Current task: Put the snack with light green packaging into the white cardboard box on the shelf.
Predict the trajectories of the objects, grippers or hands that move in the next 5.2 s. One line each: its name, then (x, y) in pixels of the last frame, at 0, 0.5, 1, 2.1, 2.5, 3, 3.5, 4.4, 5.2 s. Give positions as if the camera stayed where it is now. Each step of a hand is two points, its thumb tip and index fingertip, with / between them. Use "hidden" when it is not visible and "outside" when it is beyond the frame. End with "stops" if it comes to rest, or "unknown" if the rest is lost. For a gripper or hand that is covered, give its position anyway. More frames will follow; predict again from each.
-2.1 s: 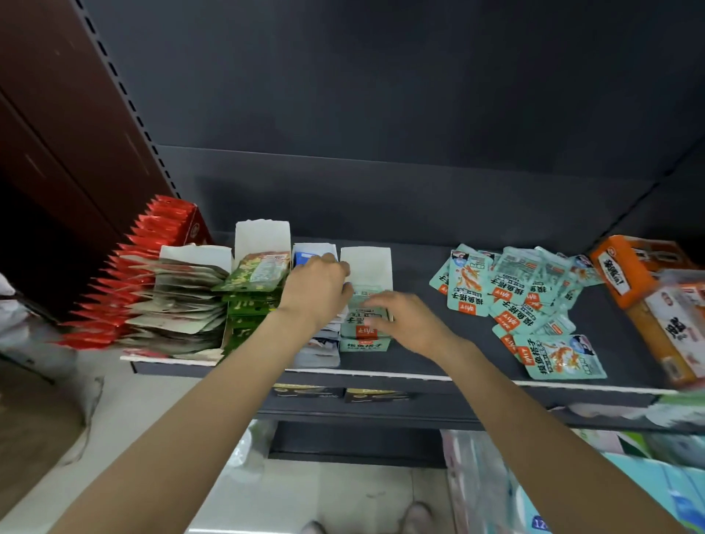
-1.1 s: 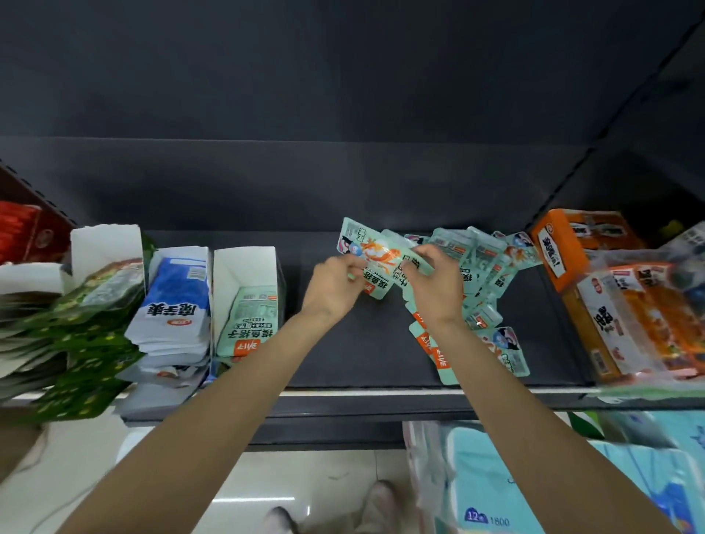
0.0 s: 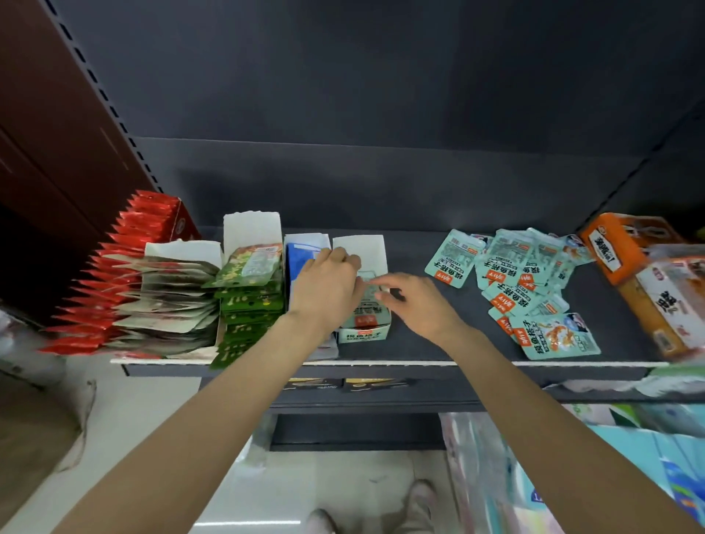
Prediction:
light green snack packet: (455, 258) (455, 258) (470, 254) (370, 305) (366, 297) (366, 297) (366, 297) hidden hidden
light green snack packet: hidden hidden hidden (501, 260) (501, 260) (508, 254) (430, 251) (359, 296) (359, 296)
light green snack packet: (557, 336) (557, 336) (557, 336) (557, 336) (557, 336) (557, 336) (557, 336) (557, 336) (541, 328)
left hand: (358, 271)/(355, 258) (468, 286)/(451, 252) (441, 262)/(457, 251) (396, 265)/(391, 259) (475, 280)/(485, 253) (483, 265)/(500, 259) (426, 219)/(429, 216) (456, 284)/(454, 271) (502, 313)/(503, 291)
right hand: (376, 293)/(368, 280) (492, 282)/(503, 250) (486, 272)/(484, 239) (425, 287)/(420, 269) (512, 292)/(531, 258) (514, 282)/(516, 247) (439, 245)/(437, 246) (488, 306)/(490, 283) (551, 327)/(553, 302)

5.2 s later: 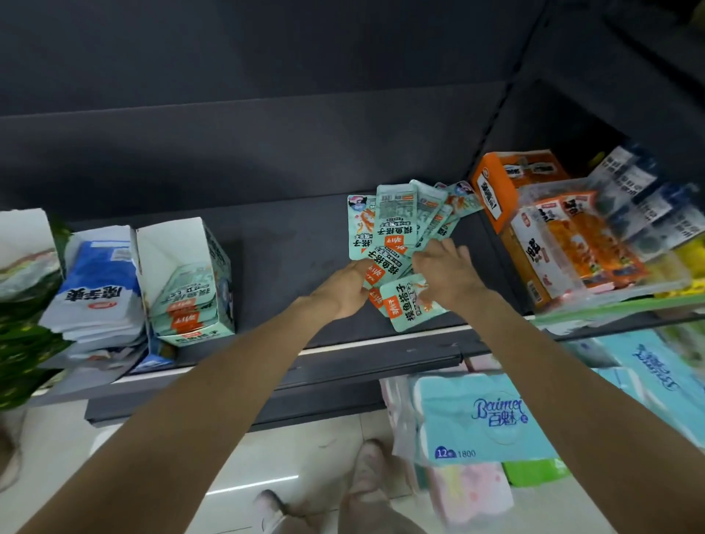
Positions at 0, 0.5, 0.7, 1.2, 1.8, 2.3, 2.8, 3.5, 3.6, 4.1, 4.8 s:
light green snack packet: (411, 295) (250, 241) (151, 251) (183, 312) (181, 288) (181, 288) (181, 288) hidden hidden hidden hidden
light green snack packet: (395, 218) (395, 218) (395, 218) (395, 218) (395, 218) (366, 216) (185, 225) (179, 281) stops
light green snack packet: hidden hidden hidden hidden hidden hidden (388, 215) (388, 215) (388, 215) (403, 212) (208, 205)
left hand: (365, 286)/(371, 259) (216, 227)/(224, 221) (103, 232)/(115, 227) (177, 289)/(190, 264) (343, 269)/(354, 222) (349, 228)/(344, 192) (142, 225)/(137, 201) (232, 243)/(245, 228) (289, 238)/(295, 216) (372, 266)/(361, 222) (196, 216)/(177, 216)
right hand: (416, 294)/(419, 266) (252, 234)/(260, 230) (156, 247)/(163, 236) (236, 294)/(211, 269) (382, 250)/(401, 213) (376, 200)/(373, 218) (166, 208)/(160, 210) (306, 241)/(297, 226) (352, 240)/(352, 219) (394, 242)/(401, 217) (231, 196)/(221, 193)

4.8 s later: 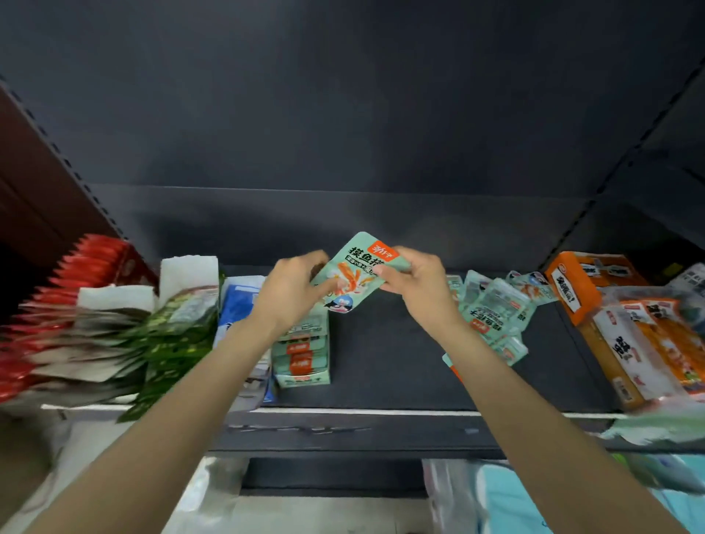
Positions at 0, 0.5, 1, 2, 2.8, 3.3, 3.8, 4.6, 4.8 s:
light green snack packet: (357, 272) (305, 332) (302, 323) (302, 323) hidden hidden hidden hidden hidden
light green snack packet: (496, 306) (496, 306) (501, 305) (325, 275) (301, 323) (301, 323) hidden hidden hidden
light green snack packet: hidden (464, 331) (464, 331) (464, 331) (464, 331) (476, 326) (377, 269) (292, 322) (292, 322)
left hand: (342, 279)/(330, 277) (303, 332)/(303, 323) (444, 329)/(447, 299) (317, 286)/(310, 265) (417, 321)/(423, 298) (425, 339)/(438, 309) (348, 272)/(339, 269) (369, 297)/(369, 294) (423, 329)/(428, 306)
right hand: (376, 268)/(370, 265) (333, 331)/(312, 314) (474, 330)/(498, 299) (346, 270)/(332, 267) (451, 334)/(473, 306) (474, 340)/(480, 324) (400, 275)/(385, 257) (425, 323)/(423, 304) (447, 357)/(475, 321)

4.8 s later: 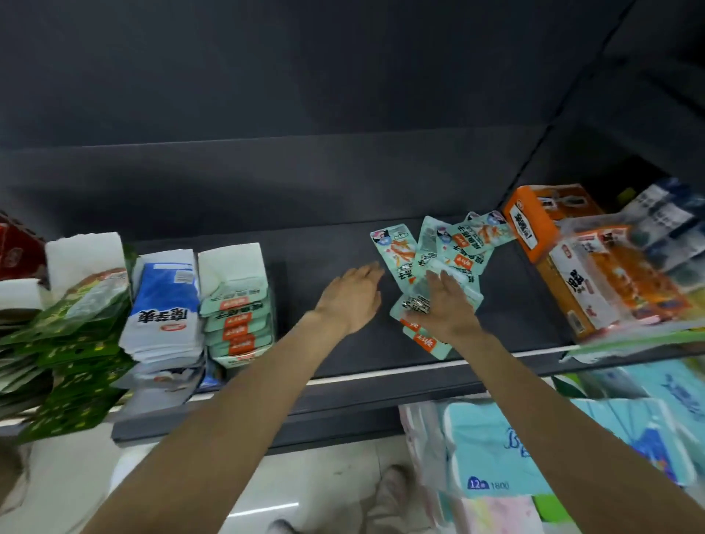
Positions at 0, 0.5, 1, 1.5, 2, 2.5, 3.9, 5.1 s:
light green snack packet: (414, 308) (433, 270) (277, 236) (237, 302) (233, 299) (233, 299) hidden hidden
light green snack packet: (431, 340) (431, 340) (431, 340) (431, 340) (431, 340) (444, 294) (229, 291) (229, 291)
light green snack packet: (397, 253) (397, 253) (397, 253) (397, 253) (397, 253) (397, 253) (397, 253) (370, 238)
left hand: (376, 288)/(381, 262) (386, 279)/(396, 250) (260, 236)/(245, 239) (192, 283)/(214, 298) (375, 297)/(375, 264) (401, 298)/(405, 272) (298, 267)/(304, 254) (345, 221)/(345, 232)
right hand: (404, 312)/(432, 271) (445, 279)/(439, 264) (306, 224)/(282, 200) (240, 307)/(230, 275) (403, 316)/(428, 277) (435, 311)/(434, 286) (336, 269)/(335, 238) (410, 299)/(416, 265)

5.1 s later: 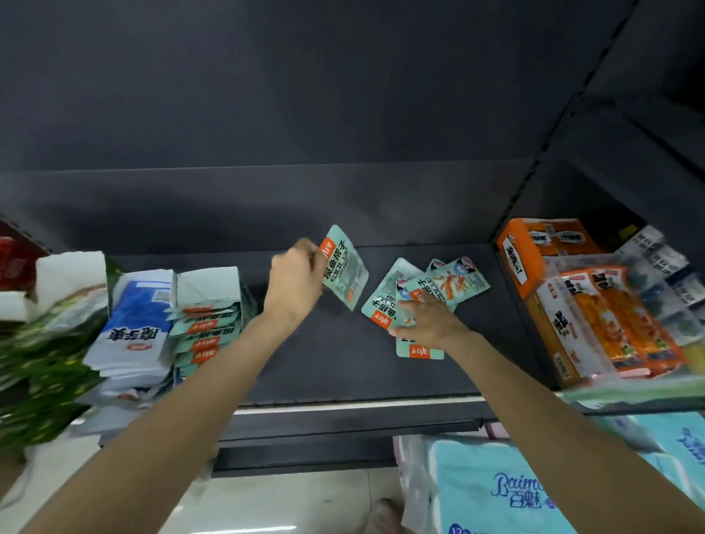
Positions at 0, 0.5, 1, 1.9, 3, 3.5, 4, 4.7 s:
light green snack packet: (344, 268) (232, 260) (191, 291) (207, 305) (207, 305) hidden hidden hidden
light green snack packet: (449, 284) (449, 284) (449, 284) (443, 287) (184, 261) (195, 269) (205, 277) (205, 277)
light green snack packet: hidden hidden hidden hidden (392, 313) (392, 313) (429, 295) (382, 257)
left hand: (317, 251)/(318, 261) (165, 242)/(157, 218) (141, 289)/(162, 283) (362, 322)/(372, 290) (135, 247)/(148, 247) (240, 290)/(241, 271) (372, 322)/(379, 295) (376, 279)/(377, 249)
right hand: (387, 329)/(398, 294) (248, 270)/(237, 261) (211, 295)/(206, 289) (408, 313)/(436, 278) (200, 263)/(198, 261) (294, 295)/(283, 286) (415, 330)/(430, 293) (394, 248)/(383, 263)

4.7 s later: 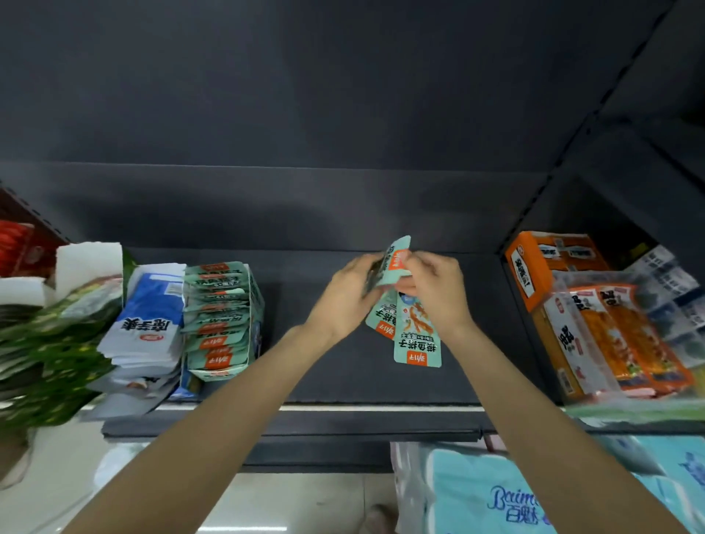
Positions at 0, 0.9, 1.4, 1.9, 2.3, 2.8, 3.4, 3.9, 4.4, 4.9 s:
light green snack packet: (392, 262) (195, 279) (207, 278) (230, 276) (216, 270) (216, 270) hidden hidden hidden hidden
light green snack packet: (416, 334) (416, 334) (416, 334) (416, 334) (411, 311) (378, 275) (227, 248) (201, 272) (215, 266) (215, 266)
light green snack packet: (383, 315) (383, 315) (383, 315) (383, 315) (383, 315) (383, 315) (383, 315) (383, 315) (387, 300) (389, 299)
left hand: (385, 284)/(386, 254) (171, 280)/(185, 267) (177, 278)/(189, 269) (219, 279)/(226, 265) (350, 324)/(365, 294) (371, 255)/(374, 266) (167, 272)/(171, 241) (164, 274)/(183, 256) (333, 320)/(351, 300) (367, 309)/(364, 302)
right hand: (404, 254)/(392, 269) (218, 284)/(216, 274) (221, 278)/(221, 274) (245, 287)/(245, 276) (381, 335)/(406, 307) (400, 302)/(385, 274) (240, 242)/(252, 231) (214, 274)/(204, 270) (371, 317)/(382, 296) (401, 307)/(408, 286)

